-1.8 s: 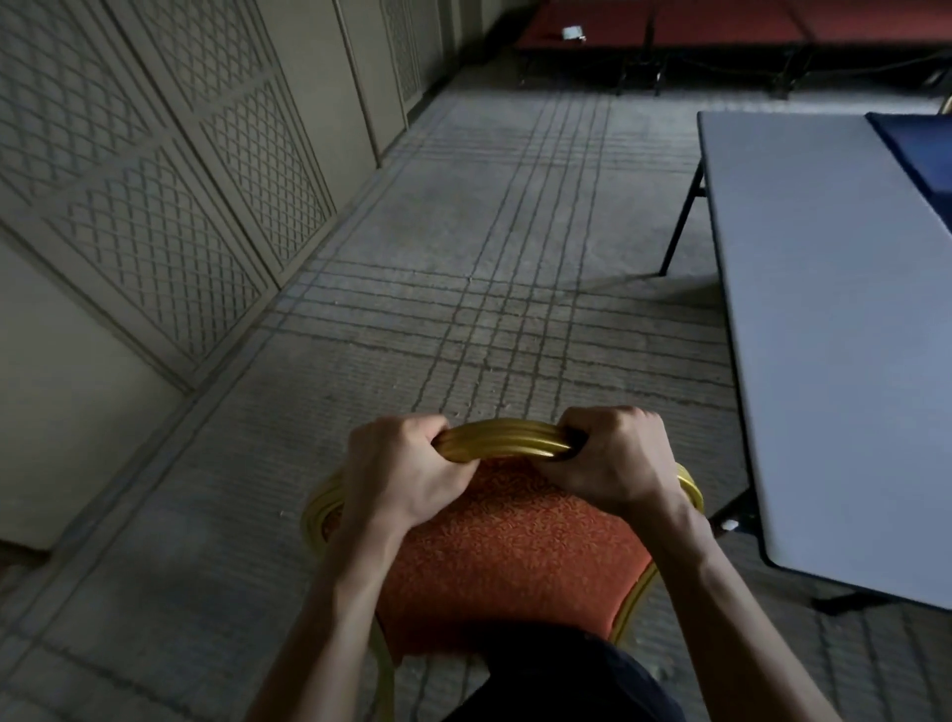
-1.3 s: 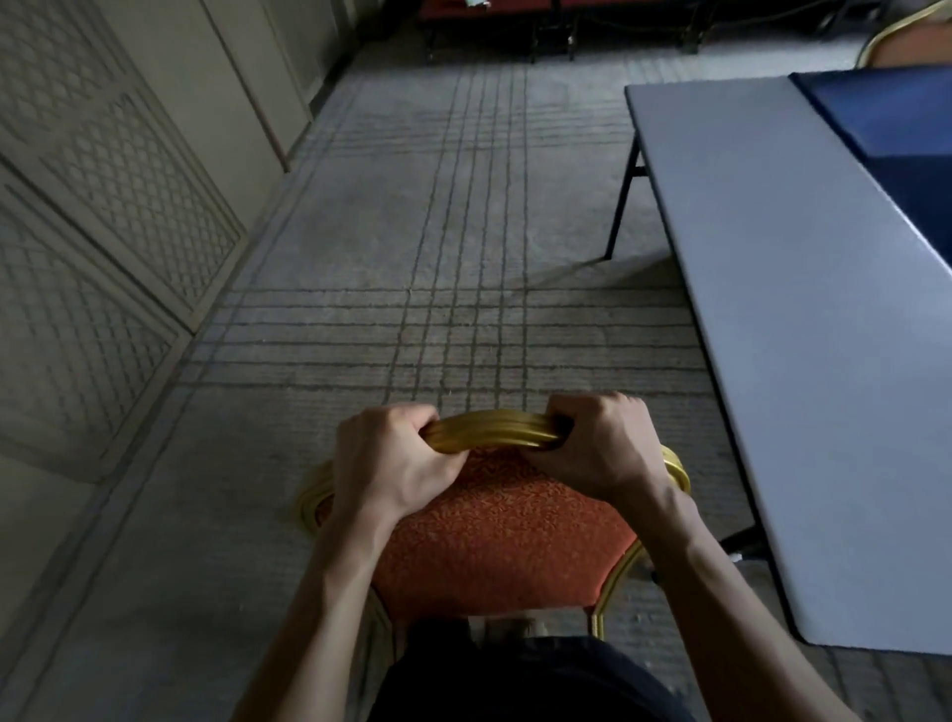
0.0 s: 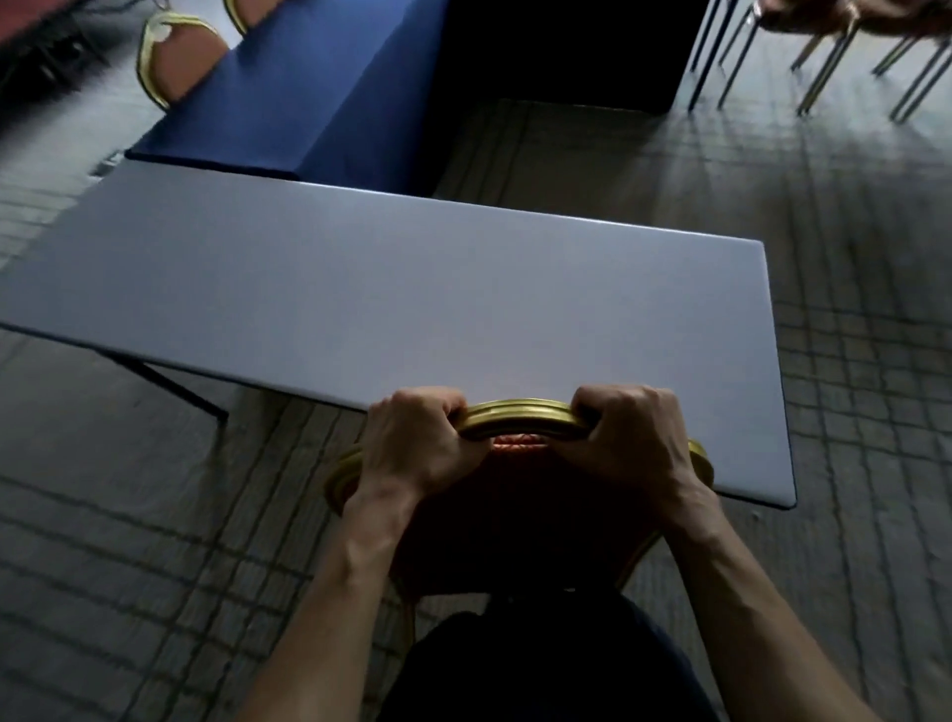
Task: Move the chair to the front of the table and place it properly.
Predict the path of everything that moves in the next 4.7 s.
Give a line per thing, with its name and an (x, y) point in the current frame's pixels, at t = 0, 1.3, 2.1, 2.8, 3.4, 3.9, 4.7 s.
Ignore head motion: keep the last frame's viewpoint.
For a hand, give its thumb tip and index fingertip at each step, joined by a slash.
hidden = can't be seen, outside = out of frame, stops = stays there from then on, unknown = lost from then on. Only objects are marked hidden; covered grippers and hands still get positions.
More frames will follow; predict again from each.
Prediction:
orange banquet chair with gold frame: (518, 514) (485, 507) (482, 669) outside (490, 627) (520, 528) (527, 473)
left hand: (488, 429)/(455, 433) (486, 450)/(476, 428) outside/(463, 708) outside (441, 675)/(453, 672) (488, 532)/(497, 535) (493, 447)/(504, 452)
right hand: (545, 430)/(586, 428) (518, 460)/(554, 460) outside/(508, 717) outside (545, 701)/(522, 682) (572, 549)/(553, 541) (581, 456)/(562, 465)

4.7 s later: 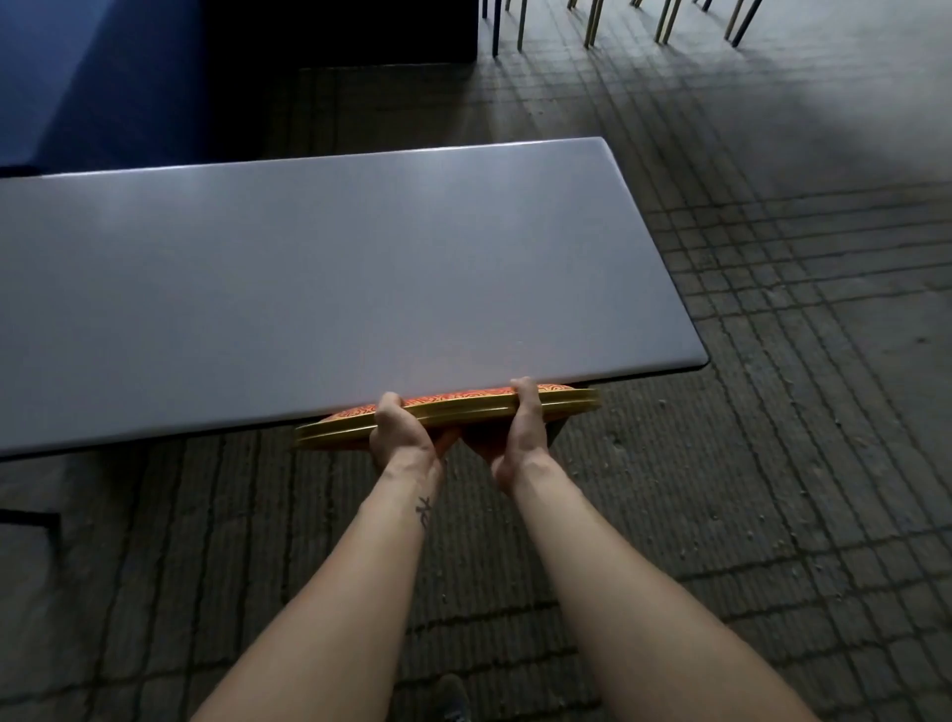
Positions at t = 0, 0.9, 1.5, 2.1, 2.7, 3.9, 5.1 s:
orange banquet chair with gold frame: (454, 417) (389, 407) (389, 407) hidden hidden hidden hidden
left hand: (404, 399)/(420, 402) (901, 422)/(932, 437) outside outside outside outside outside
right hand: (506, 374)/(489, 397) outside outside outside outside outside outside

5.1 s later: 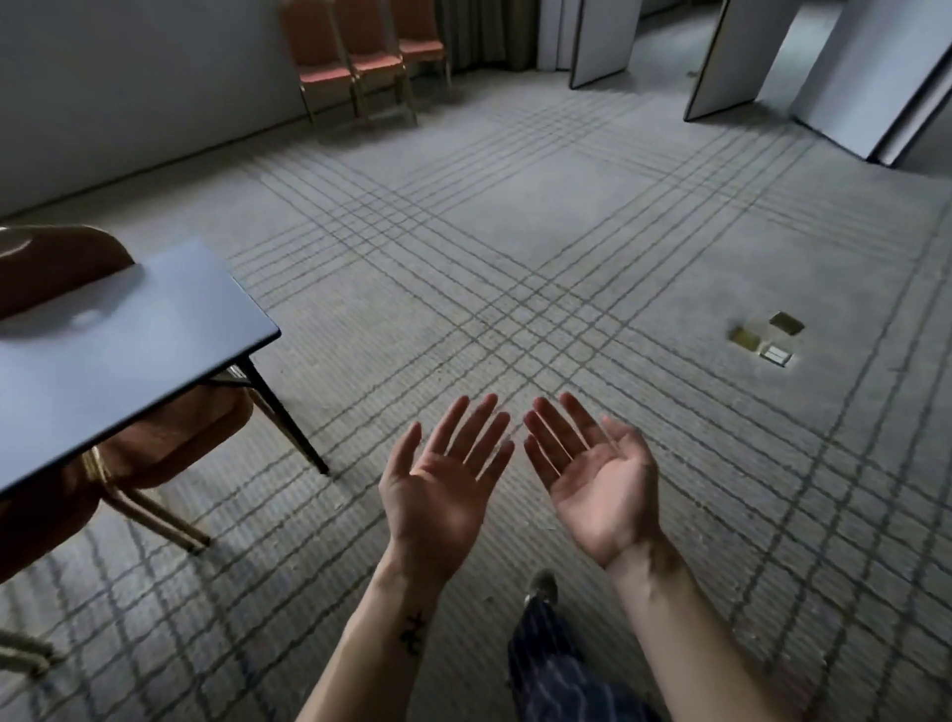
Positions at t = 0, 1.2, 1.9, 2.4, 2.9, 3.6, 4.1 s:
left hand: (430, 419)/(477, 403) (367, 98)/(389, 102) (384, 47)/(398, 53) (360, 10)/(374, 14) outside/(354, 1) outside outside
right hand: (595, 419)/(557, 401) (441, 98)/(428, 102) (435, 53)/(424, 58) (404, 2)/(395, 8) outside/(374, 2) outside outside

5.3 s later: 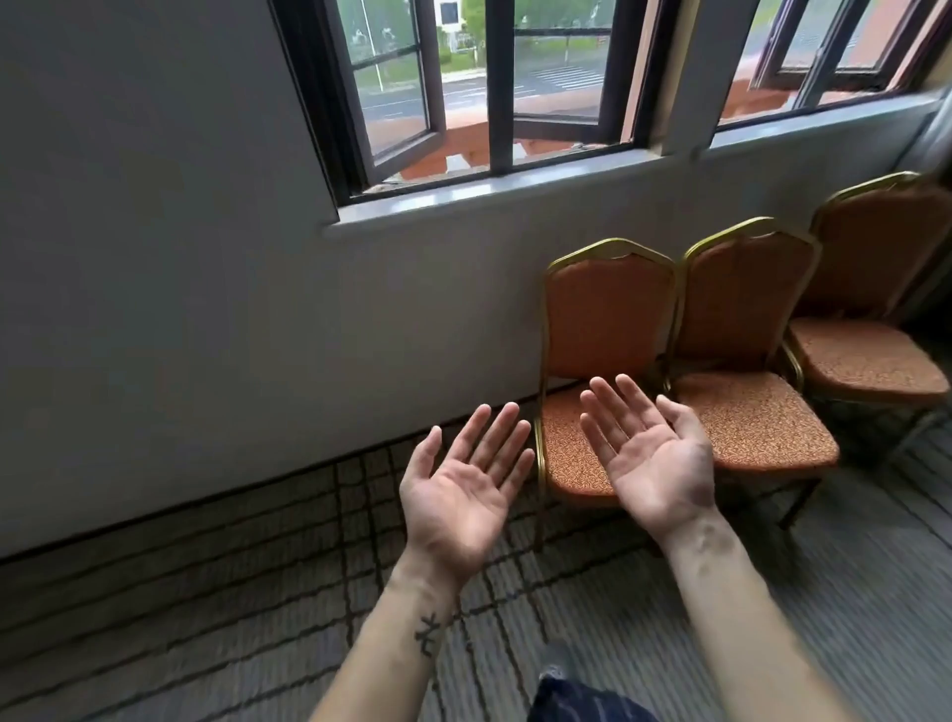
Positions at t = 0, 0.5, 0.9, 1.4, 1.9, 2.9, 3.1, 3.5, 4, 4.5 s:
orange banquet chair with gold frame: (598, 380) (598, 380) (598, 380) (598, 380) (598, 380) (596, 394) (598, 395) (598, 397) (612, 414) (620, 452)
left hand: (449, 430)/(491, 418) (486, 265)/(510, 272) (505, 221)/(527, 229) (523, 175)/(545, 185) (566, 177)/(581, 188) (614, 215)/(625, 232) (619, 212)/(629, 231) (629, 207)/(639, 228) (672, 223)/(678, 252) (717, 263)/(716, 294)
right hand: (655, 401)/(615, 385) (601, 278)/(579, 272) (601, 245)/(587, 242) (593, 205)/(585, 204) (628, 216)/(617, 216) (620, 242)/(619, 250) (620, 241)/(618, 246) (630, 246)/(626, 247) (654, 268)/(659, 271) (681, 324)/(690, 325)

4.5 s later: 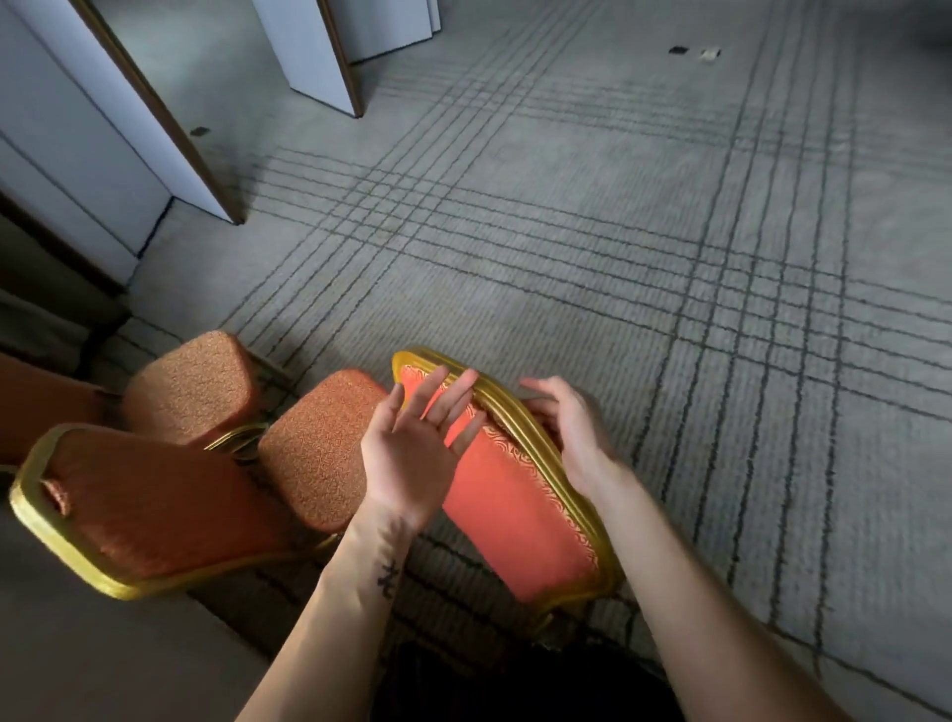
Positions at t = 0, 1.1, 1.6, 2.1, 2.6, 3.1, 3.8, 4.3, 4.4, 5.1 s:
orange banquet chair with gold frame: (513, 499) (546, 483) (549, 476) (547, 485) (564, 461) (591, 415) (699, 278) (760, 223) (770, 215) (833, 135)
left hand: (407, 381)/(454, 370) (536, 355)/(555, 321) (551, 338)/(547, 326) (554, 357)/(557, 323) (597, 312)/(573, 298) (664, 252)/(634, 243) (765, 81)/(742, 70) (865, 5)/(837, 3) outside outside
right hand: (535, 384)/(512, 385) (561, 368)/(589, 354) (580, 367)/(604, 363) (576, 355)/(641, 339) (624, 344)/(650, 351) (699, 264)/(721, 283) (807, 80)/(825, 100) (902, 11)/(919, 29) (916, 5)/(935, 21) outside

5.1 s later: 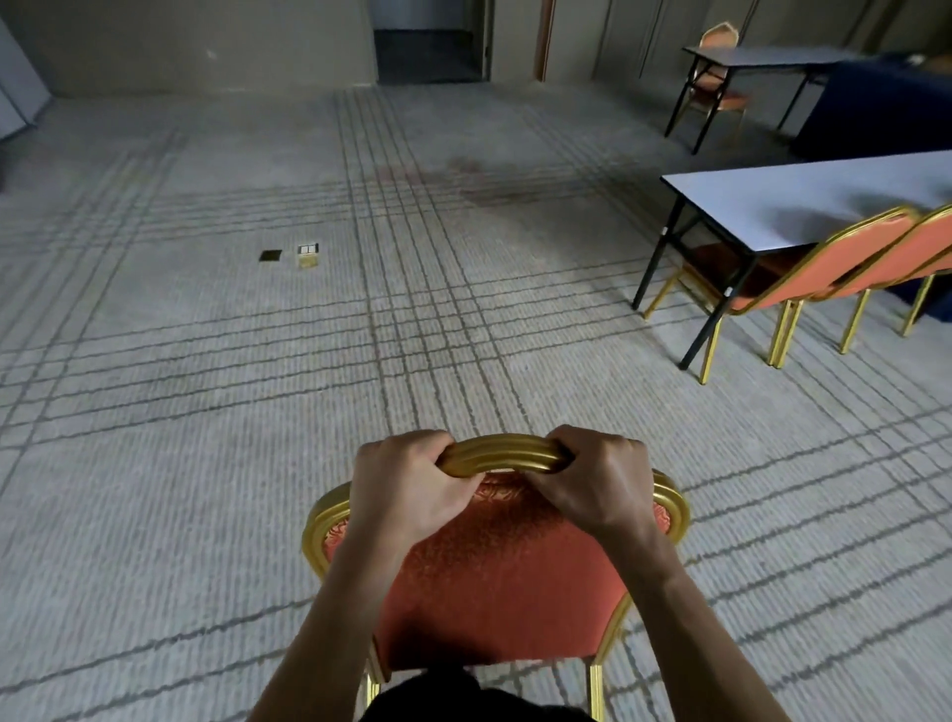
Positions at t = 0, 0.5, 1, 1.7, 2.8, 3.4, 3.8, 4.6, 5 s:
orange banquet chair with gold frame: (498, 569) (468, 321) (479, 205) (482, 124) (525, 65) (551, 45) (574, 35) (588, 19) (600, 18)
left hand: (477, 465)/(431, 477) (462, 268)/(433, 268) (471, 174)/(451, 172) (480, 106)/(465, 102) (525, 51)/(515, 47) (554, 30)/(545, 31) (576, 22)/(568, 21) (589, 10)/(582, 8) (600, 10)/(594, 6)
right hand: (524, 453)/(559, 467) (496, 260)/(519, 278) (495, 166)/(511, 180) (496, 99)/(507, 111) (538, 46)/(546, 55) (564, 30)/(571, 38) (585, 19)/(592, 30) (597, 8)/(603, 15) (609, 6)/(614, 13)

